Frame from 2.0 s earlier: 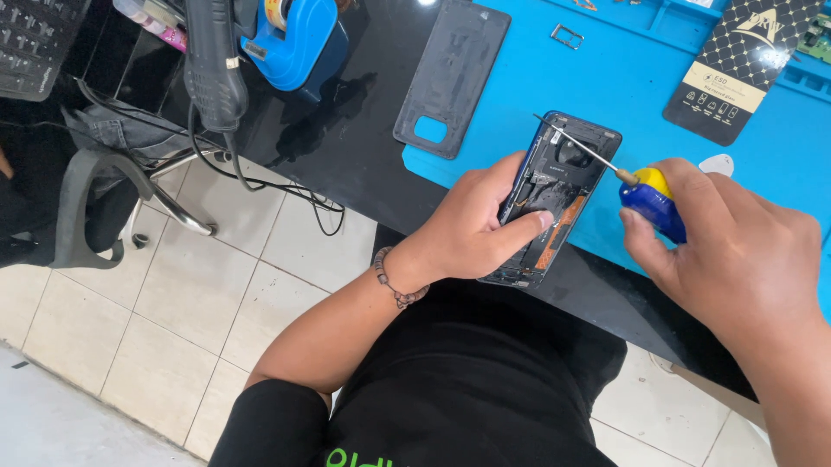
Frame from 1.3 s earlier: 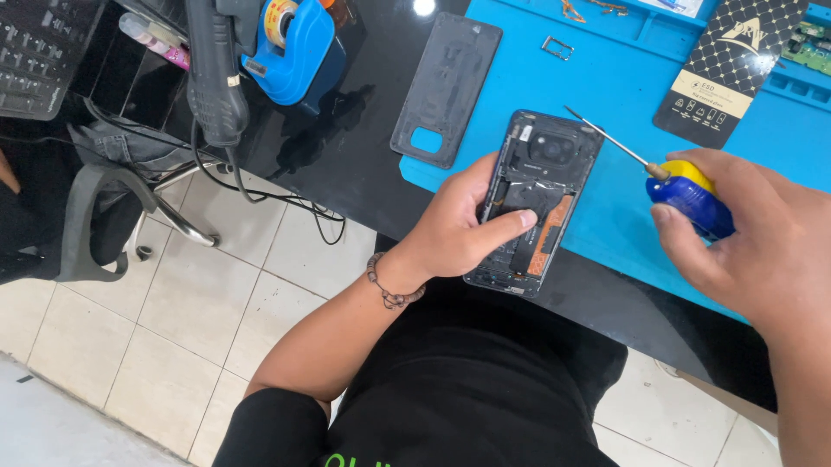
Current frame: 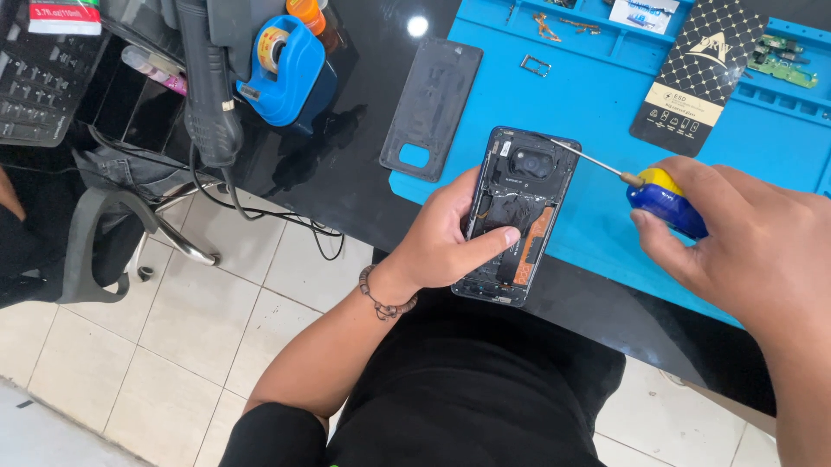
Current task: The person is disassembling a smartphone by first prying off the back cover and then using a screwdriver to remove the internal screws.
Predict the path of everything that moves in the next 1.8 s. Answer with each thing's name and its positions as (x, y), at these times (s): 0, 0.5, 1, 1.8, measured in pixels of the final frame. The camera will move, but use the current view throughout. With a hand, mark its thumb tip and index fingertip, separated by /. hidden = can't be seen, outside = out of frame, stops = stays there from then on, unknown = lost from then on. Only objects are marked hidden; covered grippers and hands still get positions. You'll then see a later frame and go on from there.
black smartphone with back cover removed: (517, 215) (565, 203) (580, 165) (575, 165)
blue and yellow electric screwdriver: (663, 205) (766, 162) (748, 170) (725, 166)
left hand: (515, 228)/(525, 178) (586, 210)/(530, 129) (614, 158)/(550, 109) (826, 58)/(811, 76)
right hand: (641, 214)/(662, 169) (773, 143)/(754, 133) (758, 148)/(730, 141) (732, 171)/(709, 132)

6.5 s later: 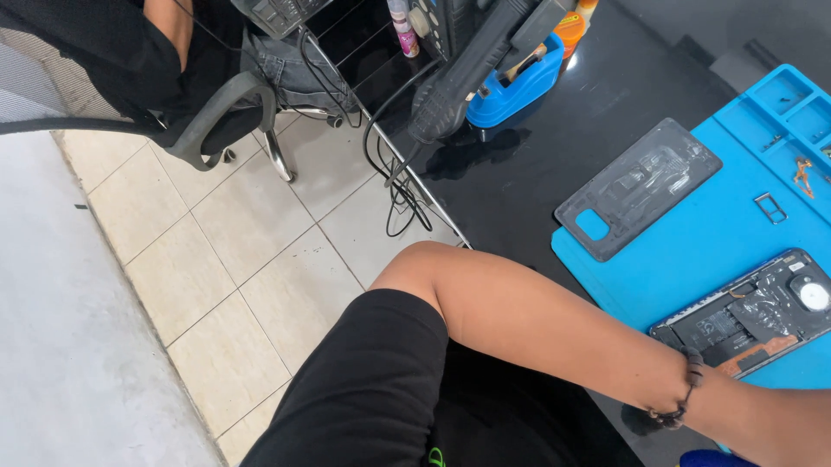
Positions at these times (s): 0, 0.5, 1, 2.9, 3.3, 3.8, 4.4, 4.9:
black smartphone with back cover removed: (747, 318) (747, 318) (747, 318) outside outside outside outside outside
left hand: (767, 283)/(757, 299) outside outside outside outside outside outside outside

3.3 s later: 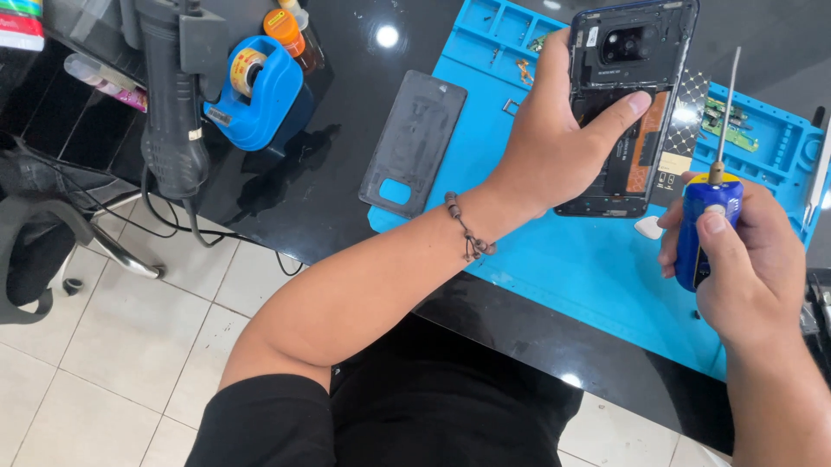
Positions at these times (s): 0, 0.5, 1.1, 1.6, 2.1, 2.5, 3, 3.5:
black smartphone with back cover removed: (623, 110) (638, 119) (638, 121) (648, 121) (644, 129) (639, 125) (632, 130) (623, 137)
blue and yellow electric screwdriver: (706, 223) (697, 220) (692, 220) (689, 224) (713, 211) (729, 205) (743, 202) (740, 204)
left hand: (637, 98)/(608, 43) (649, 116)/(622, 28) (654, 112)/(629, 37) (664, 110)/(638, 46) (664, 126)/(642, 51) (656, 130)/(646, 47) (653, 134)/(654, 43) (638, 156)/(659, 60)
right hand: (706, 208)/(688, 207) (703, 208)/(686, 188) (704, 204)/(675, 192) (698, 211)/(666, 203) (709, 206)/(691, 203) (723, 209)/(709, 196) (728, 205)/(728, 178) (713, 207)/(729, 173)

